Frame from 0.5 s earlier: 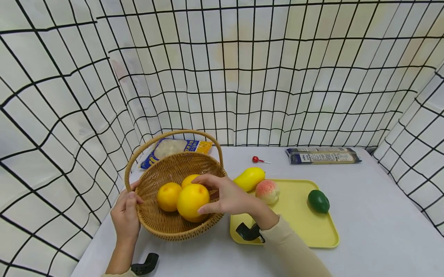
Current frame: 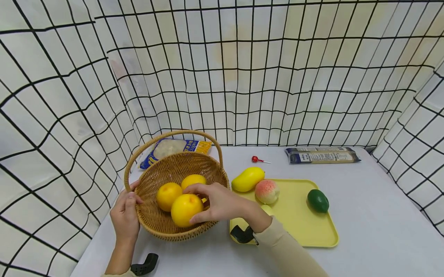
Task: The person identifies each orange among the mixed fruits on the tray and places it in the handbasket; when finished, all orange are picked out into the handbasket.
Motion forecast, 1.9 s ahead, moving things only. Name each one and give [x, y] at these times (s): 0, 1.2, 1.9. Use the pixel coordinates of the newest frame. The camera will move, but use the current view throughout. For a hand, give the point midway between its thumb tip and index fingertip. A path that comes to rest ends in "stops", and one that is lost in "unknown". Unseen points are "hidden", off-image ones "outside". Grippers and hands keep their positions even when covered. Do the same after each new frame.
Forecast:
large orange: [187, 210] [167, 216] [167, 216]
right hand: [179, 205] [215, 197] [240, 183]

